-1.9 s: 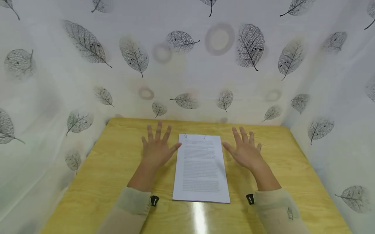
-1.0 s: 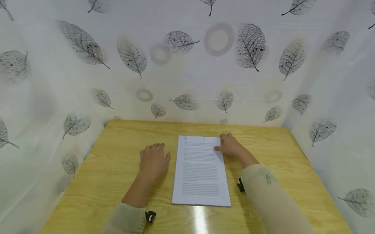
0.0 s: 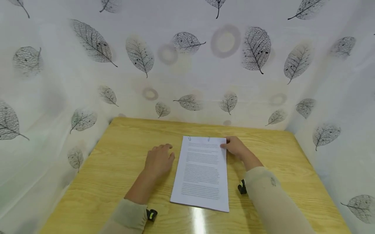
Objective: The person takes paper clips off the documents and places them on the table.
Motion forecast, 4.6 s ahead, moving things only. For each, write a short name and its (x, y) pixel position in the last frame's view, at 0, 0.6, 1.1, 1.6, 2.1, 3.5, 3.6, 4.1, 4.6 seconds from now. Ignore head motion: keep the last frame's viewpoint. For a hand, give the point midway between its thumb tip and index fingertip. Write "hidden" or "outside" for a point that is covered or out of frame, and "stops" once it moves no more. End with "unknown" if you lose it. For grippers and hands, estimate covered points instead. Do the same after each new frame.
stack of printed white documents: (202, 171) (203, 170) (204, 170) (204, 171) (205, 171) (208, 174) stops
left hand: (172, 150) (180, 146) (183, 139) (190, 136) (190, 136) (191, 139) (190, 139) (188, 138) (182, 135)

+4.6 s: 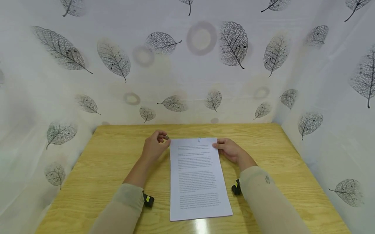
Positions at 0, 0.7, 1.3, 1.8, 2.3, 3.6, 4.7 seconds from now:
green paper clip: (168, 138) (164, 138) (161, 140) (158, 143) (154, 142) (152, 145) (152, 145)
left hand: (168, 138) (164, 138) (162, 142) (158, 144) (154, 143) (152, 145) (151, 145)

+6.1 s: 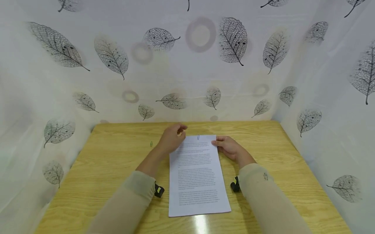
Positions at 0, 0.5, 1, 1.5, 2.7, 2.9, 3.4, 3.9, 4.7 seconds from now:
blue paper clip: (198, 138) (198, 138) (198, 137) (197, 137) (194, 139) (191, 138) (187, 134) (183, 132) (178, 135)
left hand: (186, 131) (194, 135) (198, 136) (198, 137) (196, 139) (193, 138) (188, 133) (184, 130) (179, 133)

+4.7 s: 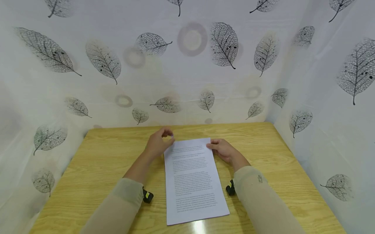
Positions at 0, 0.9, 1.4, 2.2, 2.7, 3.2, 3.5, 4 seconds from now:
blue paper clip: (173, 138) (159, 139) (150, 143) (146, 149) (149, 149) stops
left hand: (173, 137) (159, 139) (150, 143) (147, 149) (149, 150) stops

